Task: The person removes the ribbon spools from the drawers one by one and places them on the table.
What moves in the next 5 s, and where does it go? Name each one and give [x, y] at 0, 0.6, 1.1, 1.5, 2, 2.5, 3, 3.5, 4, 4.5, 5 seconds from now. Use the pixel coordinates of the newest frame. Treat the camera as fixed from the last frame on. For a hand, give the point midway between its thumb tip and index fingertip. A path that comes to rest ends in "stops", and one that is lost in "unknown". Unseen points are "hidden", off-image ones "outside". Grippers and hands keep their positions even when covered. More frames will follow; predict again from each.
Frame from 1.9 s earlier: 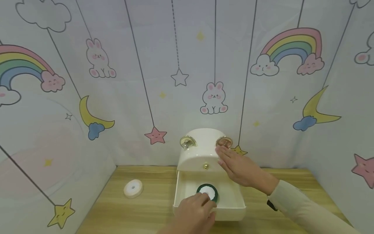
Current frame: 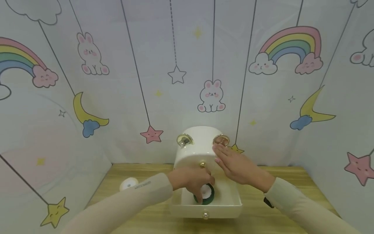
dark green ribbon spool: [204, 194] [204, 194] [204, 194] [204, 193] [203, 194] [197, 189] [194, 183] [182, 179] [163, 171] [159, 172] [155, 174]
left hand: [203, 193] [203, 196] [203, 196] [203, 196] [202, 196] [197, 191] [194, 186] [182, 180] [164, 171] [159, 173] [156, 174]

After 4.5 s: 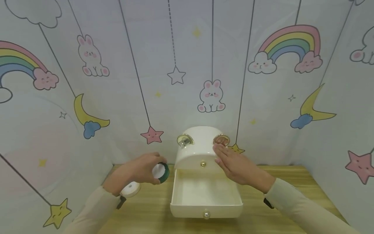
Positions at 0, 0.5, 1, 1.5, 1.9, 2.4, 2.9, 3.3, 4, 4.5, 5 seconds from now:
dark green ribbon spool: [160, 172] [156, 174] [155, 178] [156, 182] [156, 184] [155, 186] stops
left hand: [160, 173] [157, 174] [157, 178] [157, 181] [157, 184] [157, 185] [157, 183] [159, 172] [170, 169] [185, 177] [200, 198]

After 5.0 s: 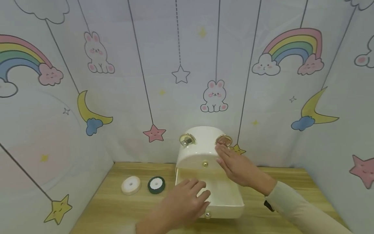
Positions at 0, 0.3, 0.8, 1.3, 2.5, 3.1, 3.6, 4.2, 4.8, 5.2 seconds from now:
white rectangular drawer with gold knob: [209, 194] [209, 194] [208, 193] [208, 194] [207, 185] [205, 178] stops
left hand: [204, 196] [209, 203] [213, 218] [212, 221] [205, 196] [204, 182] [203, 176] [203, 173] [203, 174] [205, 182]

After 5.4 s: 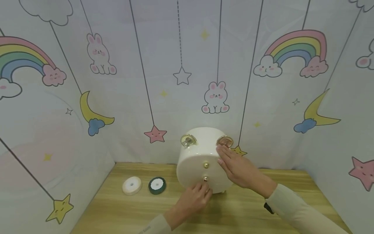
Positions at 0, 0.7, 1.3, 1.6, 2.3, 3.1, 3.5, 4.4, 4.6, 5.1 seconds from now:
white curved-base drawer with gold knob: [212, 189] [206, 189] [206, 189] [207, 189] [206, 188] [207, 197] [207, 200] stops
left hand: [205, 189] [205, 190] [204, 189] [205, 188] [204, 190] [206, 213] [206, 220] [206, 225] stops

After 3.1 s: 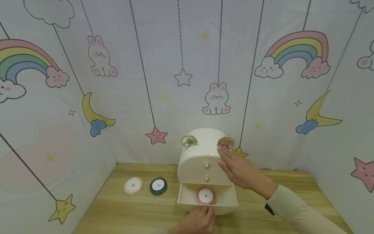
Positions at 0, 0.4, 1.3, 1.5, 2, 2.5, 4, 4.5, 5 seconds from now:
pink ribbon spool: [206, 196] [206, 196] [206, 196] [206, 196] [206, 196] [206, 196] [207, 206] stops
left hand: [207, 214] [207, 221] [206, 226] [207, 225] [208, 224] [204, 210] [206, 207] stops

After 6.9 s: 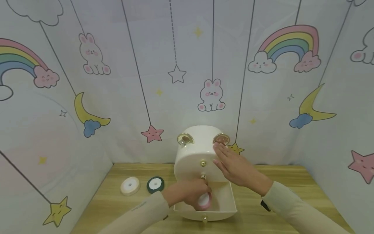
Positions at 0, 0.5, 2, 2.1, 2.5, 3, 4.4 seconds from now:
pink ribbon spool: [203, 200] [199, 197] [163, 197] [159, 197] [150, 202] [141, 206] [140, 206]
left hand: [200, 201] [198, 198] [164, 198] [162, 198] [152, 201] [141, 204] [141, 206]

